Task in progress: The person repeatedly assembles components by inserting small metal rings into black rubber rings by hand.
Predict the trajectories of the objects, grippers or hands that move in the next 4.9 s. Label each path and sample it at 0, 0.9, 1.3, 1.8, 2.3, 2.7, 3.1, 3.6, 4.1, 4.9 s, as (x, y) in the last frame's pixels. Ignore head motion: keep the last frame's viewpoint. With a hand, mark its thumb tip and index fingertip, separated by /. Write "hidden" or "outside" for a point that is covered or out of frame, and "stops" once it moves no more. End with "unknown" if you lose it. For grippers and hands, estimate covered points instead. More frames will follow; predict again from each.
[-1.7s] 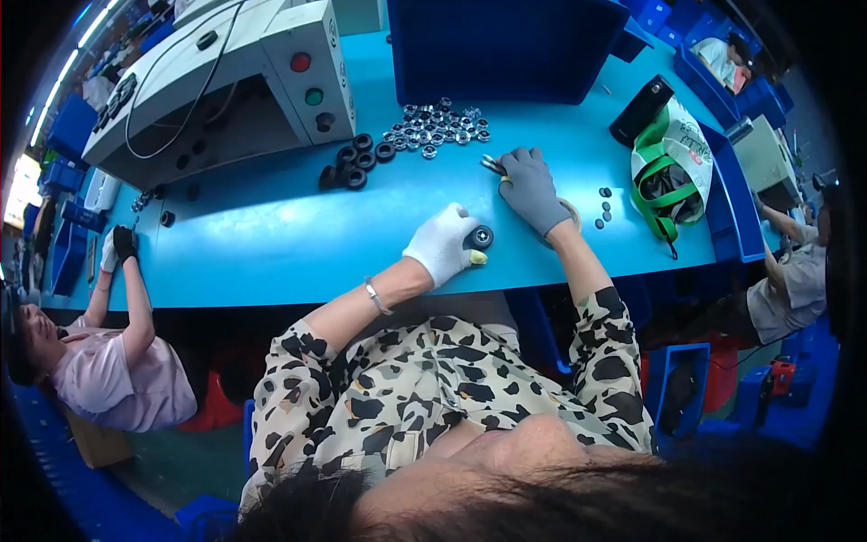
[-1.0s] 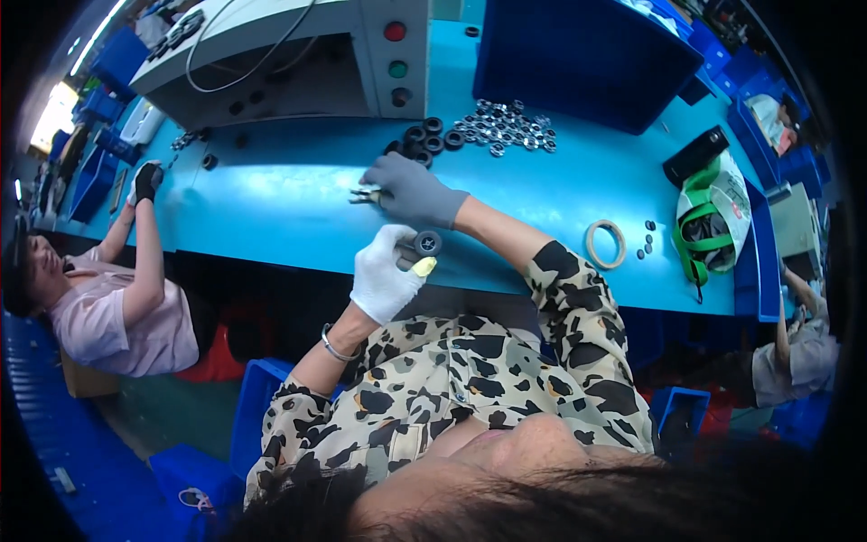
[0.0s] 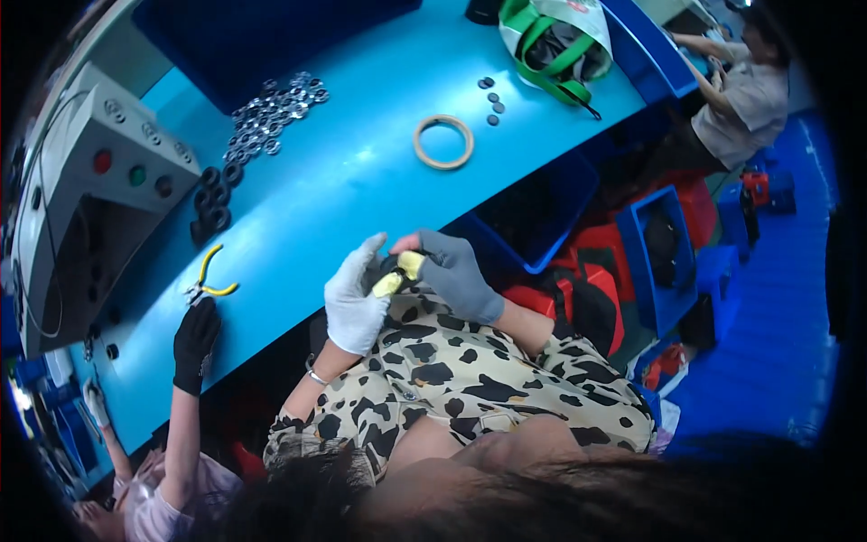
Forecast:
black rubber ring: hidden hidden hidden (272, 192) (288, 197) (290, 195) (288, 202) (298, 186) (336, 200) hidden
small metal ring: hidden hidden hidden (299, 166) (287, 194) (292, 196) (296, 204) (317, 201) (336, 198) hidden
left hand: (397, 281)/(382, 239) (230, 247)/(222, 230) (236, 224)/(227, 218) (260, 199)/(274, 189) (283, 199)/(293, 191) (291, 200)/(293, 187) (296, 209)/(286, 197) (300, 205)/(282, 182) (337, 217)/(324, 188) (334, 233)/(322, 170)
right hand: (404, 260)/(393, 254) (286, 151)/(278, 140) (295, 159)/(289, 150) (307, 169)/(294, 156) (304, 197)/(286, 182) (302, 198)/(277, 174) (311, 201)/(284, 190) (323, 186)/(298, 183) (346, 176)/(318, 170) (302, 214)/(260, 189)

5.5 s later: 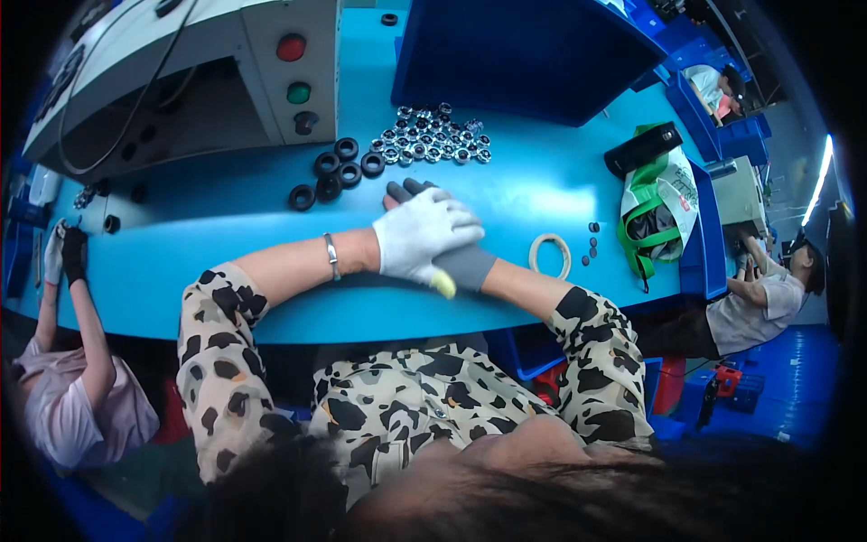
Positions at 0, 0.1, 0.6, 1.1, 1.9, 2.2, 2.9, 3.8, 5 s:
black rubber ring: hidden hidden (447, 238) (451, 249) (449, 256) (470, 288) (493, 328) (486, 354) hidden
small metal ring: hidden hidden (447, 235) (451, 249) (452, 256) (470, 288) (493, 329) (486, 354) hidden
left hand: (453, 295)/(479, 229) (470, 254)/(478, 196) (395, 226)/(407, 204) (443, 250)/(456, 250) (448, 258)/(456, 251) (447, 273)/(476, 283) (491, 335)/(494, 328) (483, 353)/(475, 358) (331, 209)/(326, 186)
right hand: (403, 247)/(388, 205) (422, 228)/(414, 192) (451, 257)/(456, 219) (461, 271)/(462, 227) (471, 283)/(474, 244) (461, 312)/(471, 270) (498, 351)/(503, 320) (504, 355)/(490, 341) (552, 343)/(547, 332)

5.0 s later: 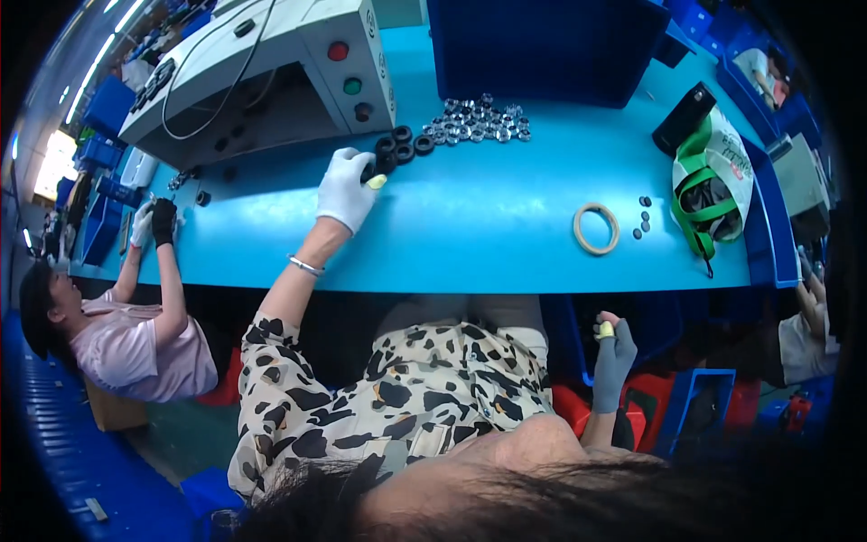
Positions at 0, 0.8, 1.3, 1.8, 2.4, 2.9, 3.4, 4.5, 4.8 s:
black rubber ring: (368, 169) (432, 184) (446, 193) (441, 194) (451, 208) (481, 204) (482, 214) hidden hidden
small metal ring: hidden hidden (470, 152) (446, 189) (456, 210) (471, 212) (484, 215) hidden hidden
left hand: (385, 187)/(380, 167) (421, 189)/(444, 172) (437, 198)/(458, 184) (440, 199)/(451, 185) (449, 209)/(468, 200) (472, 218)/(483, 194) (478, 232)/(482, 201) (481, 254)/(510, 198) (482, 271)/(520, 216)
right hand: (607, 328)/(601, 316) (491, 151)/(486, 140) (474, 158)/(478, 146) (464, 197)/(450, 178) (465, 219)/(454, 198) (487, 215)/(485, 196) (496, 229)/(495, 208) (448, 208)/(436, 169) (455, 222)/(446, 187)

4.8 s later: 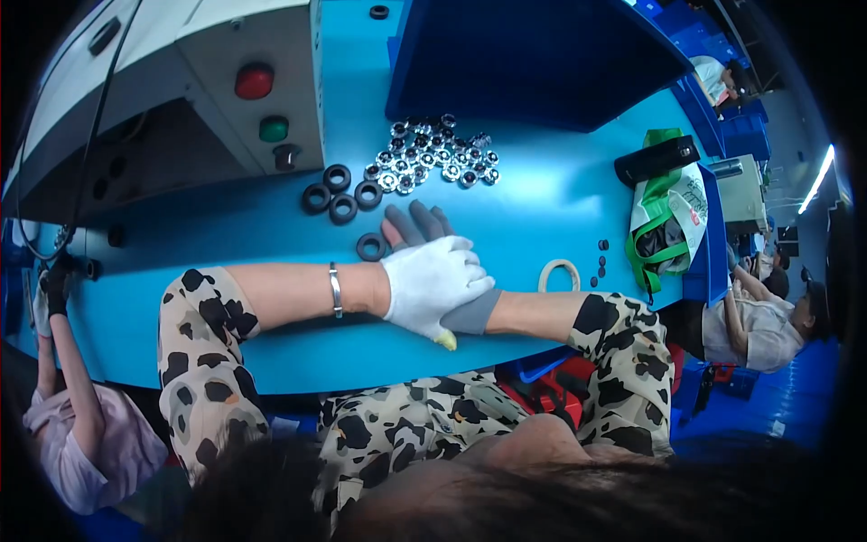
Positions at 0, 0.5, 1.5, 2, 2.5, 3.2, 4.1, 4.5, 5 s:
black rubber ring: hidden hidden (456, 260) (458, 266) (446, 276) (444, 287) (450, 254) (480, 290) (484, 309)
small metal ring: hidden hidden (456, 258) (459, 264) (446, 275) (444, 284) (468, 288) (480, 290) (484, 308)
left hand: (447, 339)/(488, 278) (472, 303)/(483, 243) (440, 247)/(459, 248) (443, 243)/(470, 251) (447, 285)/(448, 259) (435, 298)/(440, 273) (448, 267)/(444, 251) (464, 299)/(484, 291) (468, 304)/(486, 299)
right hand: (409, 277)/(398, 237) (414, 272)/(400, 239) (477, 281)/(481, 244) (470, 284)/(466, 245) (481, 282)/(471, 259) (470, 294)/(457, 276) (470, 292)/(467, 249) (481, 308)/(492, 266) (492, 325)/(492, 293)

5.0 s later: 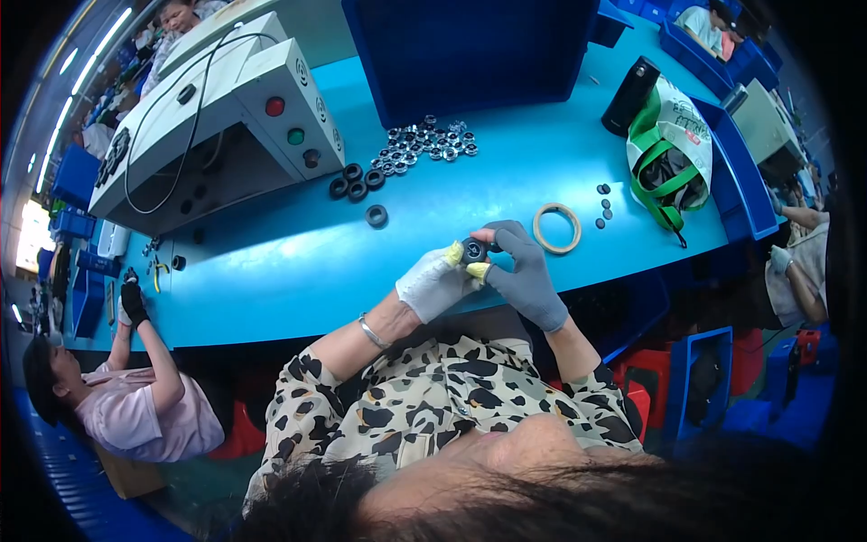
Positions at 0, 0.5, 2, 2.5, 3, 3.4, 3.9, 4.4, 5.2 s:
black rubber ring: (377, 215) (377, 215) (441, 217) (447, 225) (431, 220) (442, 230) (450, 244) stops
small metal ring: hidden hidden hidden hidden (473, 153) (461, 166) (451, 240) stops
left hand: (454, 245)/(480, 248) (469, 252)/(478, 256) (433, 221)/(440, 219) (442, 227)/(450, 228) (442, 234)/(429, 201) (450, 246)/(442, 217) (455, 253)/(447, 213) stops
right hand: (486, 267)/(475, 234) (487, 274)/(481, 238) (446, 235)/(445, 224) (453, 240)/(453, 236) (481, 163)/(475, 155) (465, 172)/(462, 161) (464, 245)/(453, 230) (463, 249)/(452, 234) (469, 241)/(452, 226)

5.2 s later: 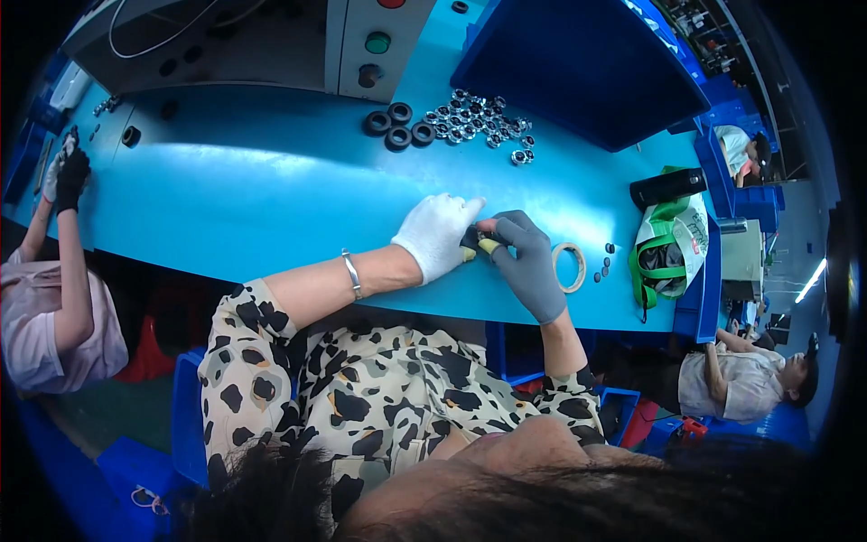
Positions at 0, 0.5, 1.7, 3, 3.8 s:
black rubber ring: (473, 238) (476, 238) (492, 226) (480, 232) (491, 244)
left hand: (466, 248)/(480, 205) (467, 246)/(483, 204) (481, 222)/(489, 210) (474, 236)/(481, 223) (486, 258)/(495, 237)
right hand: (494, 245)/(484, 223) (488, 248)/(480, 232) (499, 245)/(505, 209) (492, 252)/(491, 223) (521, 219)/(506, 194)

